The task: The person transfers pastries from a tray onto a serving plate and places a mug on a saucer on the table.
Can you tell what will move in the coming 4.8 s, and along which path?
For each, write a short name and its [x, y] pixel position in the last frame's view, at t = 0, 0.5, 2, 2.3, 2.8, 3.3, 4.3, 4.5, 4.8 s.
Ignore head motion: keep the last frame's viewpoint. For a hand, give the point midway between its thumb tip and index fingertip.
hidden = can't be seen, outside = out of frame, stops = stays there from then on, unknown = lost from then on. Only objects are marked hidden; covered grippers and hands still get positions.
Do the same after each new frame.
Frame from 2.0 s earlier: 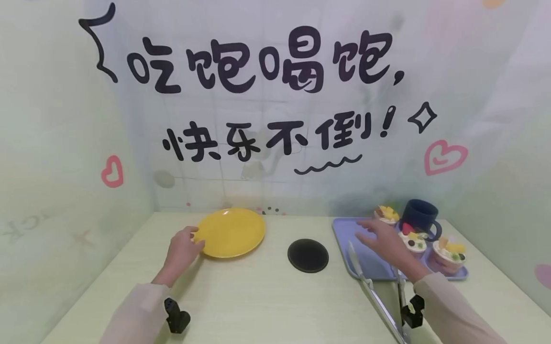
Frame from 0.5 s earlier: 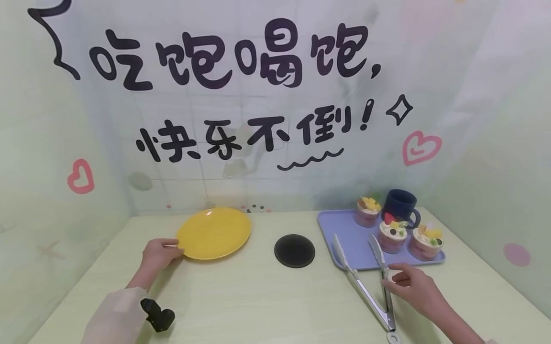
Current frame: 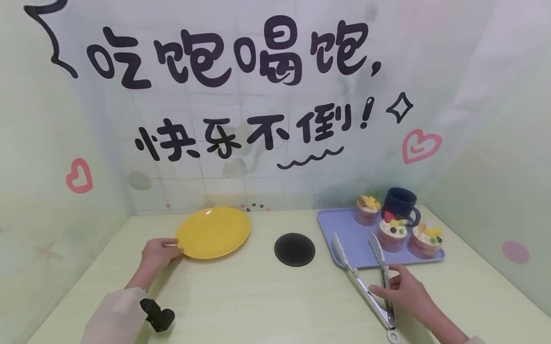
metal tongs with white tips: [370, 283] [370, 283] [381, 269] [382, 269] [388, 259] [395, 246] [420, 242] [421, 242] [425, 243]
right hand: [372, 276] [368, 279] [380, 268] [376, 268] [382, 259] [386, 249] [415, 244] [418, 245] [420, 246]

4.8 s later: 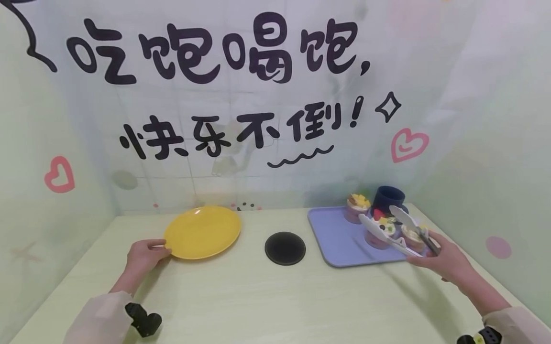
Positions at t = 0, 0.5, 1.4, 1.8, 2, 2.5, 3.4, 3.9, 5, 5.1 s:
metal tongs with white tips: [412, 240] [410, 241] [401, 244] [401, 243] [399, 244] [399, 247] [402, 247] [402, 247] [389, 242] [386, 242]
strawberry and blueberry cream cupcake: [382, 230] [382, 230] [382, 230] [382, 230] [382, 230] [382, 230] [381, 230] [381, 229] [368, 227] [365, 226]
right hand: [408, 244] [402, 246] [395, 245] [393, 246] [392, 247] [390, 251] [397, 252] [398, 251] [386, 248] [384, 248]

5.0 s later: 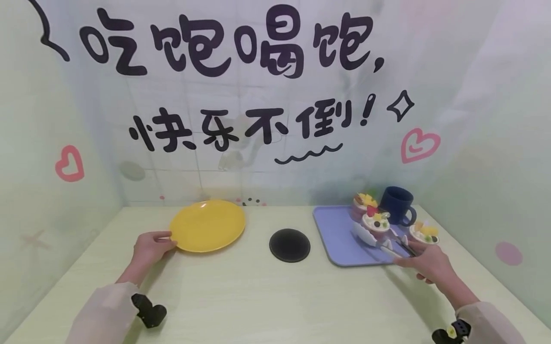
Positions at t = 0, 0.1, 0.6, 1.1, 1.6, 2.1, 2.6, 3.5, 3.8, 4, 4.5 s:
metal tongs with white tips: [396, 244] [393, 243] [386, 239] [379, 233] [370, 228] [365, 226] [358, 224] [340, 216] [333, 214] [328, 212] [316, 210]
strawberry and blueberry cream cupcake: [375, 227] [372, 226] [365, 220] [359, 214] [348, 209] [344, 207] [338, 204] [320, 197] [314, 194] [308, 193] [297, 193]
right hand: [393, 250] [391, 250] [383, 244] [375, 240] [367, 233] [362, 231] [355, 227] [337, 219] [330, 216] [325, 216] [315, 213]

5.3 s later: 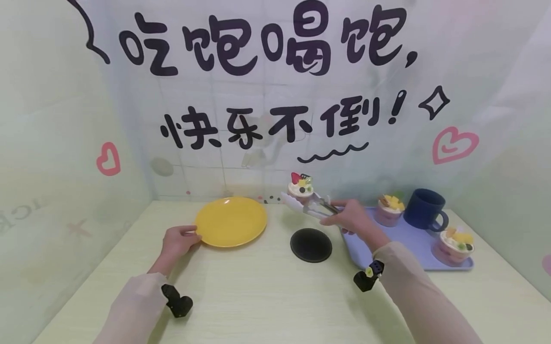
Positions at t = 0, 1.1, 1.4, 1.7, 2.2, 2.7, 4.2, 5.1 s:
metal tongs with white tips: [319, 208] [299, 207] [293, 207] [285, 206] [272, 208] [263, 211] [245, 212] [238, 211]
strawberry and blueberry cream cupcake: [300, 191] [280, 192] [273, 192] [265, 193] [253, 196] [244, 201] [226, 202] [221, 200]
right hand: [318, 212] [297, 211] [290, 210] [282, 210] [270, 213] [261, 216] [243, 215] [237, 214]

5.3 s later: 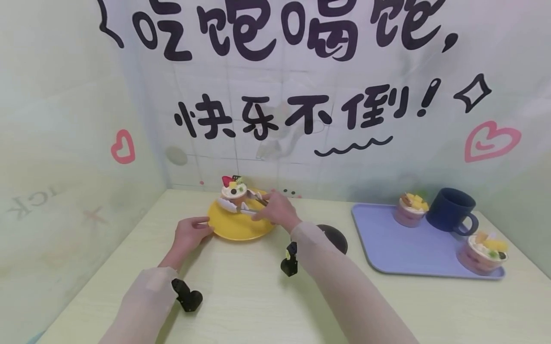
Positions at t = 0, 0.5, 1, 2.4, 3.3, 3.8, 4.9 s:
metal tongs with white tips: [251, 204] [253, 205] [253, 206] [257, 207] [259, 203] [263, 202] [270, 203]
right hand: [249, 207] [250, 207] [250, 207] [255, 212] [258, 204] [261, 204] [268, 207]

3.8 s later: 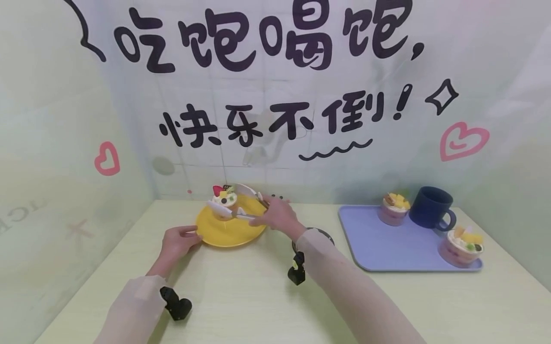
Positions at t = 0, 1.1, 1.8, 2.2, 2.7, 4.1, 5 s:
metal tongs with white tips: [250, 207] [257, 208] [270, 208] [280, 210] [289, 212] [326, 217] [358, 221]
right hand: [248, 209] [255, 211] [268, 215] [275, 216] [285, 216] [326, 221] [353, 224]

